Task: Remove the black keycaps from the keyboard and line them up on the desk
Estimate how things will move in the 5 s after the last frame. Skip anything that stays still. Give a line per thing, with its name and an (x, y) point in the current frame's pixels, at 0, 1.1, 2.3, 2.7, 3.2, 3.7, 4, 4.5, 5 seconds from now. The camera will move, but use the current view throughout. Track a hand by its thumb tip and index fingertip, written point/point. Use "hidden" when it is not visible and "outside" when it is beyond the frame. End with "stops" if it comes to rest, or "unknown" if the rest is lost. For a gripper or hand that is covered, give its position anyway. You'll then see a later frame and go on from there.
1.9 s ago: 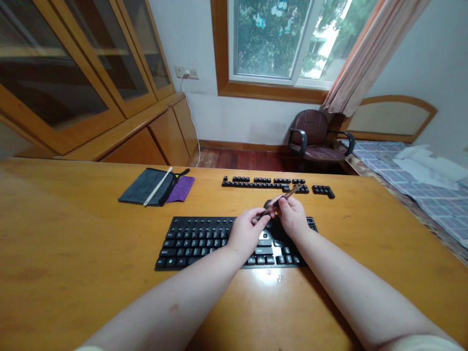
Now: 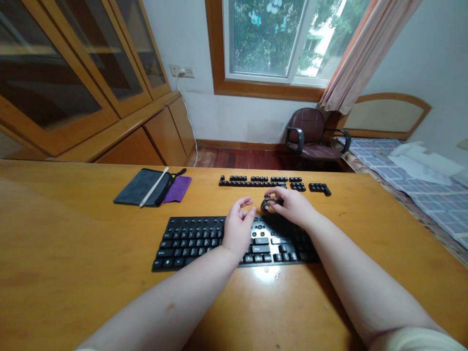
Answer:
wire keycap puller with black handle: (279, 202) (283, 194) (281, 196) (282, 196) (283, 194) (282, 195) (282, 194) (284, 192) (266, 216)
black keycap: (267, 197) (279, 191) stops
right hand: (271, 203)/(266, 196) (280, 194)/(281, 196) (278, 196)/(277, 187) (279, 194)/(278, 185) (280, 194)/(281, 183) (278, 195)/(278, 187) (280, 194)/(280, 185) (282, 191)/(281, 186) (262, 223)/(259, 218)

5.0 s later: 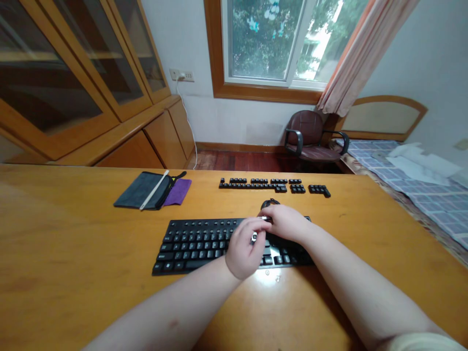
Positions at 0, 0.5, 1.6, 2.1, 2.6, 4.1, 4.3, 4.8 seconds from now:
black keyboard: (238, 244) (238, 244) (269, 241) stops
wire keycap puller with black handle: (266, 218) (262, 223) (284, 216) (282, 217) (276, 219) (296, 211) (289, 202) (283, 206)
black keycap: hidden hidden hidden hidden hidden (277, 223) (272, 214) (264, 217)
left hand: (261, 233)/(270, 227) (292, 284)/(301, 286) (288, 267)/(289, 238) (288, 269)/(289, 238) (288, 268)/(291, 237) (287, 266)/(288, 236) (281, 247)/(280, 234) (265, 222)/(264, 213)
right hand: (263, 225)/(260, 220) (262, 230)/(259, 222) (280, 217)/(280, 220) (278, 225)/(277, 226) (266, 220)/(279, 229) (302, 195)/(303, 213) (295, 186)/(293, 202) (290, 189)/(286, 207)

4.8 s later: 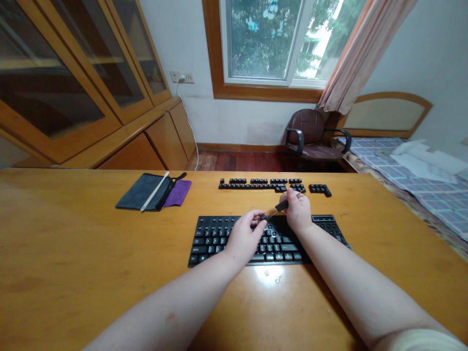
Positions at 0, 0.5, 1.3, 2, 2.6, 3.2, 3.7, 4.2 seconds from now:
wire keycap puller with black handle: (282, 206) (281, 204) (278, 208) (274, 216) (283, 196) (285, 193) (300, 192) (300, 193)
black keycap: (263, 217) (261, 215) (258, 212) (258, 212) (273, 192) (272, 199) stops
left hand: (264, 223)/(264, 214) (261, 219)/(261, 213) (258, 216)/(260, 209) (255, 214)/(256, 210) (256, 213)/(252, 205) (258, 214)/(256, 207) (281, 251)/(277, 224) (283, 253)/(273, 240)
right hand: (289, 189)/(285, 207) (267, 204)/(266, 213) (264, 210)/(262, 216) (260, 219)/(257, 212) (274, 197)/(272, 192) (279, 191)/(277, 191) (295, 192)/(299, 198) (296, 200)/(298, 204)

